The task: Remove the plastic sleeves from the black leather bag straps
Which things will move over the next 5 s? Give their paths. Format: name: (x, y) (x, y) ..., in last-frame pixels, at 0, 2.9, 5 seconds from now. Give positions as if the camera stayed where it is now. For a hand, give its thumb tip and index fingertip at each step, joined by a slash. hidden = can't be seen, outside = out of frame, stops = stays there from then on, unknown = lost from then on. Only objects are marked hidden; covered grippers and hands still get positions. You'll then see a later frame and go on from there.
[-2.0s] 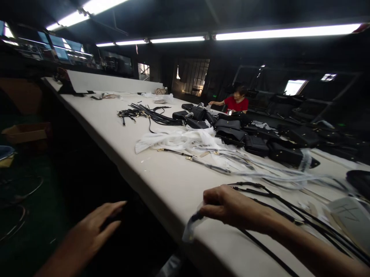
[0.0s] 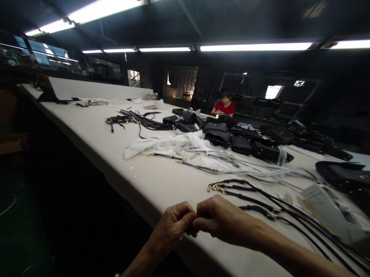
black leather strap with gold clasps: (194, 224) (146, 131) (215, 171)
translucent plastic sleeve: (188, 231) (149, 158) (241, 172)
left hand: (191, 209)/(191, 220) (181, 43)/(172, 49) (191, 140)/(192, 139)

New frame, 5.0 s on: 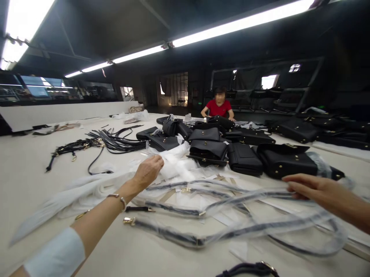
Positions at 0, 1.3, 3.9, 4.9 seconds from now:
left hand: (161, 168)/(163, 167) (123, 161)/(126, 164) unknown

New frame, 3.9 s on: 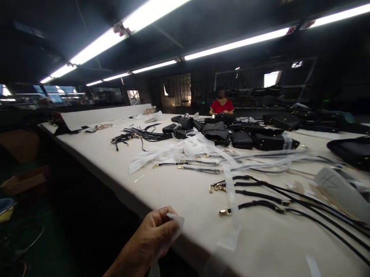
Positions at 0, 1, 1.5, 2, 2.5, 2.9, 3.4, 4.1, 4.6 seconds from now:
black leather strap with gold clasps: (283, 210) (283, 210) (280, 204) (241, 193) (238, 208) (219, 216) (207, 226) (212, 225) (214, 230)
translucent plastic sleeve: (172, 227) (205, 240) (198, 237) (191, 233) (185, 230) (185, 238) (178, 242) (177, 249) (179, 253)

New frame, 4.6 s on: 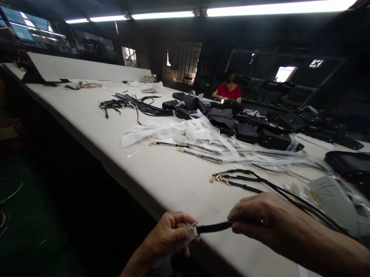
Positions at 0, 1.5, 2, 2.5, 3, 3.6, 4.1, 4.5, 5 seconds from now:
black leather strap with gold clasps: (220, 227) (218, 230) (217, 225) (219, 232) (213, 230) (211, 233) (212, 228) (211, 227) (207, 228)
translucent plastic sleeve: (176, 245) (175, 237) (196, 226) (188, 227) (196, 237) (190, 240) (194, 229) (190, 239) (199, 229)
left hand: (194, 230)/(196, 225) (215, 233)/(216, 243) (195, 227)/(186, 236) (186, 226)/(180, 231) (195, 243)/(197, 239) (193, 245)/(196, 240) (196, 235)/(202, 230) (201, 236)/(202, 233) (198, 233)/(206, 225)
right hand: (232, 227)/(232, 231) (220, 233)/(214, 234) (230, 242)/(222, 238) (236, 246)/(237, 248) (218, 244)/(217, 237) (214, 238)/(211, 241) (216, 228)/(218, 237) (216, 227)/(214, 231) (204, 228)/(209, 232)

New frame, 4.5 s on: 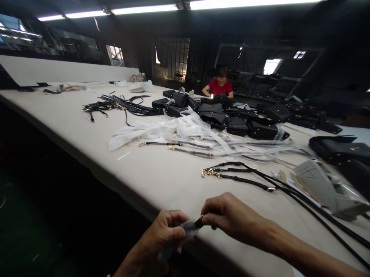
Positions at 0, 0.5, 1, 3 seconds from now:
black leather strap with gold clasps: (199, 222) (195, 224) (199, 217) (128, 169)
translucent plastic sleeve: (180, 236) (188, 226) (185, 229) (73, 239)
left hand: (191, 232)/(193, 229) (188, 230)/(195, 221) (188, 223)/(189, 227) (81, 209)/(90, 209)
right hand: (206, 222)/(204, 226) (193, 224)/(199, 228) (210, 216)/(216, 223) unknown

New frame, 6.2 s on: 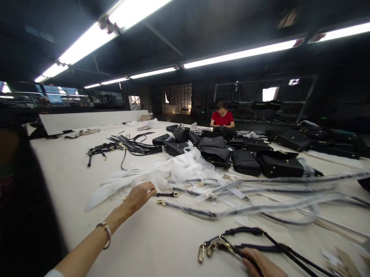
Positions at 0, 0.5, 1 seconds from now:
translucent plastic sleeve: hidden (185, 174) (116, 235)
left hand: (156, 189)/(155, 193) (184, 177)/(182, 175) (64, 245)/(74, 246)

